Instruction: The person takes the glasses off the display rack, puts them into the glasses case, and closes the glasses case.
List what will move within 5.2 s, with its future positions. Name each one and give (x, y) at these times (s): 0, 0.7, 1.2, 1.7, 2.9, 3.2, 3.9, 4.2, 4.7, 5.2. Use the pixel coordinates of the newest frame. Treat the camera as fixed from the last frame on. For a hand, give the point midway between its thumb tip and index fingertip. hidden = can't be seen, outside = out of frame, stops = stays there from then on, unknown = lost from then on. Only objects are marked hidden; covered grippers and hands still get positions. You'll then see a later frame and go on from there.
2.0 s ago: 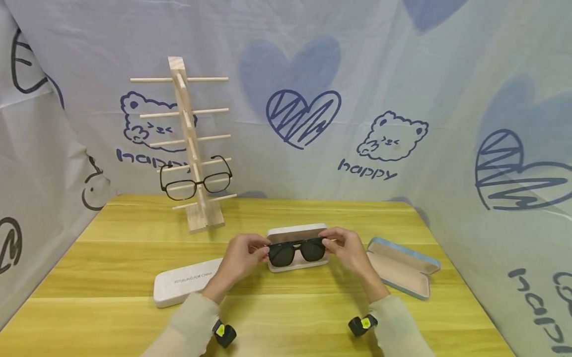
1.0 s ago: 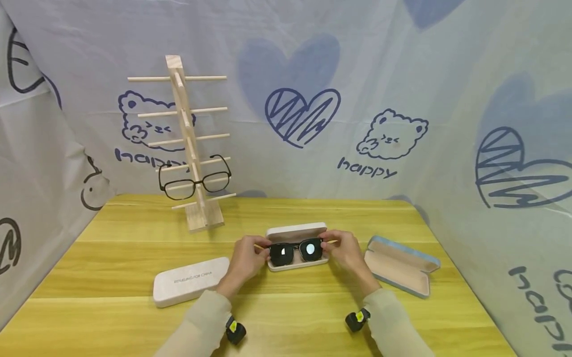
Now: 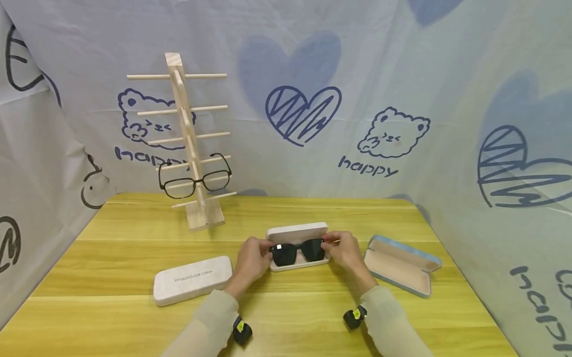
left hand: (272, 246) (264, 240) (272, 225) (273, 226) (274, 237) (273, 244) (274, 246) (274, 246) (270, 241) (242, 219)
right hand: (318, 238) (324, 234) (321, 222) (318, 223) (318, 238) (320, 245) (320, 247) (320, 247) (321, 242) (306, 211)

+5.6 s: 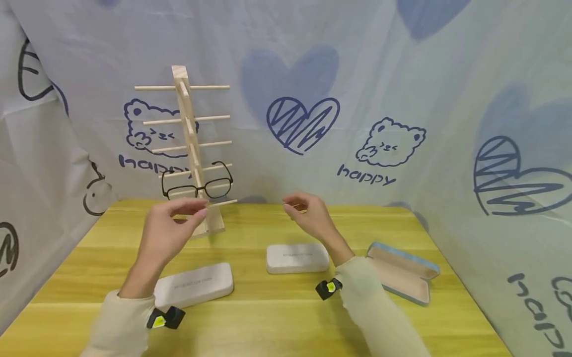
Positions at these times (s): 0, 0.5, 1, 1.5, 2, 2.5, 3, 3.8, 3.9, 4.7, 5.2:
black-framed clear eyeglasses: (200, 190) (200, 190) (200, 190) (200, 191) (205, 191) (223, 196) (246, 205) (276, 231) (278, 233) (282, 246) (280, 248)
left hand: (210, 204) (169, 187) (166, 186) (169, 186) (173, 187) (186, 186) (208, 191) (244, 214) (246, 216) (253, 227) (253, 228)
right hand: (281, 202) (262, 192) (240, 185) (230, 184) (236, 183) (253, 188) (272, 193) (301, 212) (303, 214) (303, 231) (300, 238)

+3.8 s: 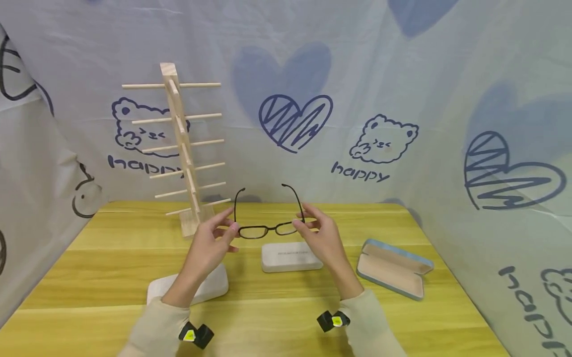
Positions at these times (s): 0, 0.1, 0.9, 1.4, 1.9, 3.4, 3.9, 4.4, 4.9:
black-framed clear eyeglasses: (271, 230) (273, 232) (276, 245) (275, 247) (276, 247) (278, 246) (280, 246) (287, 250) (302, 254)
left hand: (237, 214) (240, 215) (248, 226) (247, 227) (249, 230) (255, 235) (258, 236) (265, 239) (278, 240)
right hand: (295, 210) (297, 213) (298, 230) (294, 236) (294, 238) (296, 235) (297, 234) (305, 238) (320, 243)

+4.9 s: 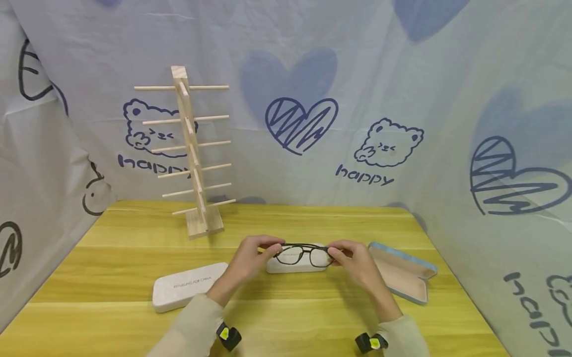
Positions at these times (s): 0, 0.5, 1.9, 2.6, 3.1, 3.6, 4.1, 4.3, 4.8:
black-framed clear eyeglasses: (306, 255) (329, 255) (391, 270) (395, 271) (394, 275) stops
left hand: (282, 241) (301, 243) (356, 255) (360, 258) (362, 259) (362, 260) (359, 251) (363, 239) (369, 238)
right hand: (324, 244) (347, 246) (409, 271) (414, 273) (414, 276) (413, 277) (416, 278) (425, 270) (422, 256)

